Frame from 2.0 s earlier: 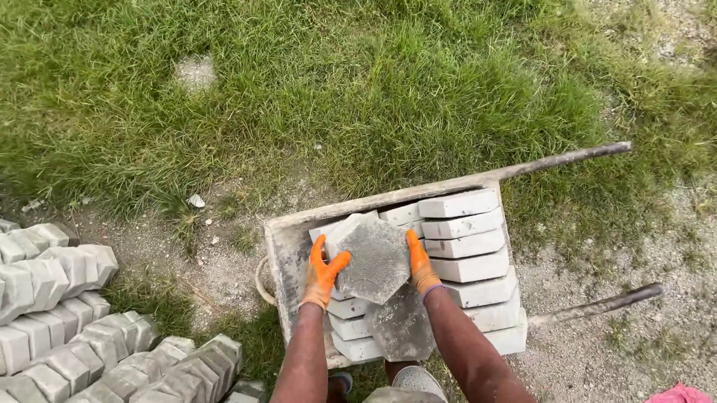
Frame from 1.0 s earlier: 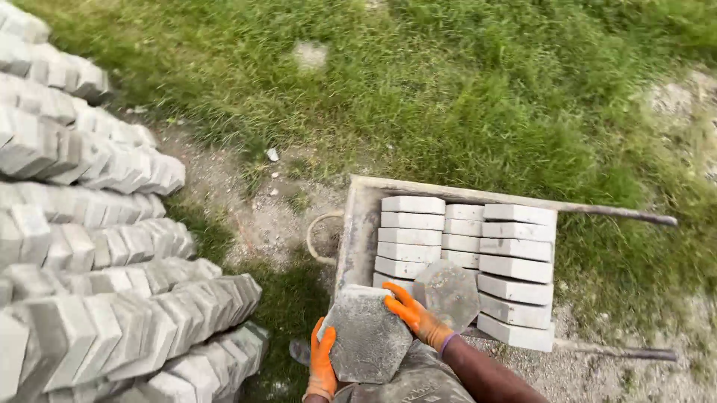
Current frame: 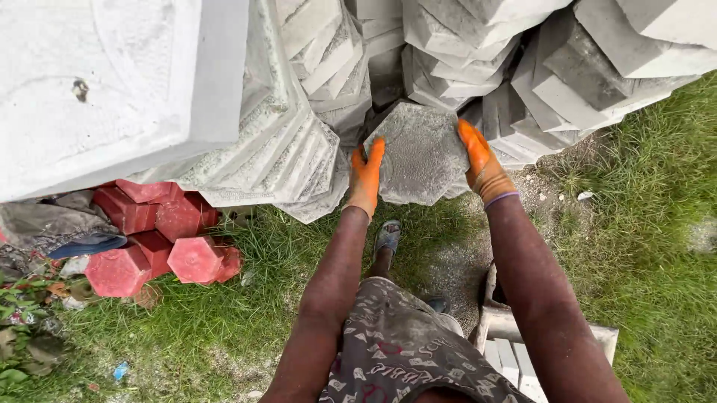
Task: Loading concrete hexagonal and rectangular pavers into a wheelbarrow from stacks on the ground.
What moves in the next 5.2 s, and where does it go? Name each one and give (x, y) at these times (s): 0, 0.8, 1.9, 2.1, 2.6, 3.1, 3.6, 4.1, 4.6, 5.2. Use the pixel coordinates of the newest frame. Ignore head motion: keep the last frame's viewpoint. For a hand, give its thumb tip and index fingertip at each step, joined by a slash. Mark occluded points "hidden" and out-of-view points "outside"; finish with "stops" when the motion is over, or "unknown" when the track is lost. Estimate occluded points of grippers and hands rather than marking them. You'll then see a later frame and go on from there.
grey hexagonal paver: (418, 152) (414, 109) (376, 46) (376, 46) (376, 46) (376, 46) (376, 46) hidden hidden hidden
dark grey hexagonal paver: (540, 385) (540, 385) (518, 371) (504, 376) (500, 397) (502, 398) (435, 235) (351, 60) stops
left hand: (380, 145)/(362, 142) (447, 139)/(432, 113) (468, 296)/(457, 271) (454, 298)/(441, 275) (431, 321)/(415, 299) (418, 311)/(404, 290) (347, 247)/(338, 238) (306, 227)/(298, 226) (357, 170)/(356, 164) (388, 219)/(380, 213)
right hand: (461, 147)/(456, 122) (498, 304)/(494, 304) (564, 396)/(571, 398) (551, 392)/(555, 385) outside/(537, 401) outside/(529, 402) (457, 241)/(475, 232) (382, 66)/(400, 62) (435, 212)/(447, 210) (445, 328)/(440, 328)

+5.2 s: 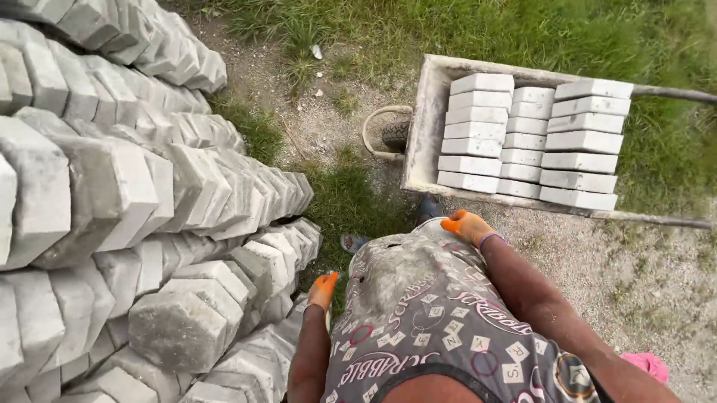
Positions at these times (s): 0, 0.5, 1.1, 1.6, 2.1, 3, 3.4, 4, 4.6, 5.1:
pair of pale hexagonal pavers: (578, 189) (578, 189) (578, 189) (578, 189) (578, 189) (562, 116) (578, 96) (536, 130) (547, 123) (522, 161)
left hand: (337, 272)/(335, 275) (367, 218)/(364, 221) (425, 168)/(417, 177) (432, 164)/(422, 174) (497, 142)/(474, 125) (592, 129)/(600, 95) (587, 112)/(603, 75) (546, 118)/(562, 83) (567, 107)/(572, 66) (502, 157)/(478, 146)
right hand: (442, 224)/(450, 222) (482, 191)/(479, 190) (538, 172)/(536, 169) (551, 183)/(548, 190) (593, 149)/(587, 154) (581, 102)/(573, 116) (600, 81)/(598, 95) (560, 123)/(540, 130) (563, 117)/(541, 118) (552, 143)/(528, 144)

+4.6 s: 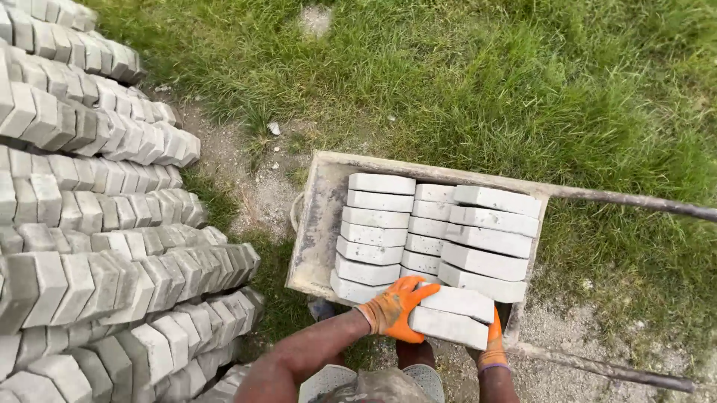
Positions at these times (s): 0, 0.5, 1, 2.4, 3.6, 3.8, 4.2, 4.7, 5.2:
pair of pale hexagonal pavers: (450, 315) (363, 391) outside (81, 396) stops
pair of pale hexagonal pavers: (484, 273) (484, 273) (484, 273) (484, 273) (487, 276) (502, 262) (501, 259) (485, 286) (284, 385)
left hand: (419, 339)/(436, 285) (338, 381)/(340, 345) outside outside (469, 318)/(476, 273) (489, 296)/(498, 250) (496, 288)/(510, 246) (472, 313)/(468, 248) (288, 371)/(294, 338)
right hand: (489, 300)/(470, 290) (389, 384)/(383, 364) outside (342, 389)/(359, 383) (499, 303)/(487, 289) (490, 289)/(479, 278) (464, 343)/(451, 329) (477, 357)/(460, 339) (352, 344)/(346, 333)

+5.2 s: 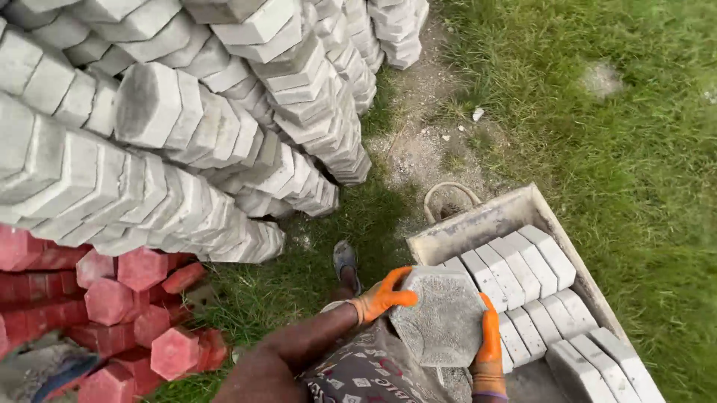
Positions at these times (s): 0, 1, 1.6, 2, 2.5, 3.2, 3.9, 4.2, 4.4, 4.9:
pair of pale hexagonal pavers: (438, 316) outside outside outside stops
pale hexagonal paver: (577, 374) (577, 374) (577, 374) (577, 374) (577, 374) (558, 314) (552, 335) (499, 318) (470, 309) (353, 247)
left hand: (412, 298)/(413, 271) (51, 168)/outside (74, 156)/(24, 145) (161, 188)/(119, 174) (372, 290)/(370, 259) (607, 315)/(626, 282) (587, 334)/(590, 310) (547, 313)/(530, 299) (483, 303)/(472, 294) (287, 267)/(296, 256)
right hand: (506, 332)/(477, 312) (48, 118)/(60, 108) (369, 322)/(375, 317) (373, 328)/(380, 330) (450, 345)/(449, 345) (573, 328)/(555, 312) (614, 352)/(593, 327) (559, 339)/(543, 324) (519, 310)/(516, 304) (352, 232)/(354, 216)

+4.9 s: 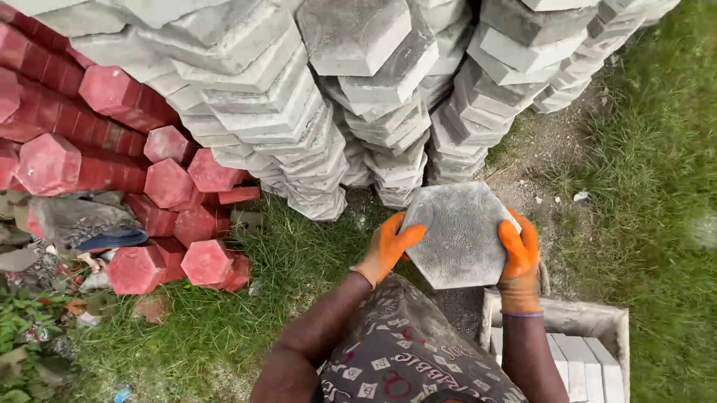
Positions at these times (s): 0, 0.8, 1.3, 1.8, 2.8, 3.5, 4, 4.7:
pale hexagonal paver: (460, 235) (325, 41) stops
pair of pale hexagonal pavers: outside outside outside outside outside outside outside (568, 327)
left hand: (420, 229)/(421, 220) (317, 121)/(287, 90) (437, 216)/(443, 199) (430, 289)/(425, 272) outside outside outside (529, 323)/(505, 276)
right hand: (501, 232)/(504, 217) (434, 98)/(442, 92) (455, 378)/(458, 365) (483, 370)/(481, 368) outside outside outside (631, 336)/(600, 292)

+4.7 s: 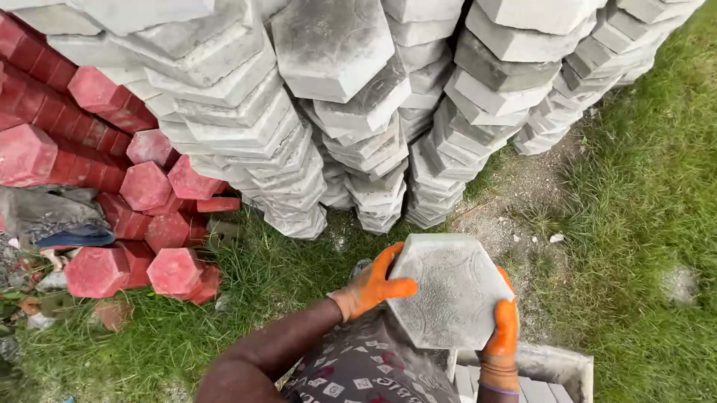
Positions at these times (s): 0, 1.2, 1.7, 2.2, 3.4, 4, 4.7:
pair of pale hexagonal pavers: (450, 291) outside outside outside outside hidden hidden
left hand: (413, 283)/(406, 241) outside outside outside (332, 89)/(312, 42) (425, 361)/(430, 339) (355, 378)/(351, 359)
right hand: (509, 305)/(493, 268) outside outside (363, 64)/(377, 33) (430, 332)/(429, 335) outside/(422, 400) (452, 379)/(467, 373)

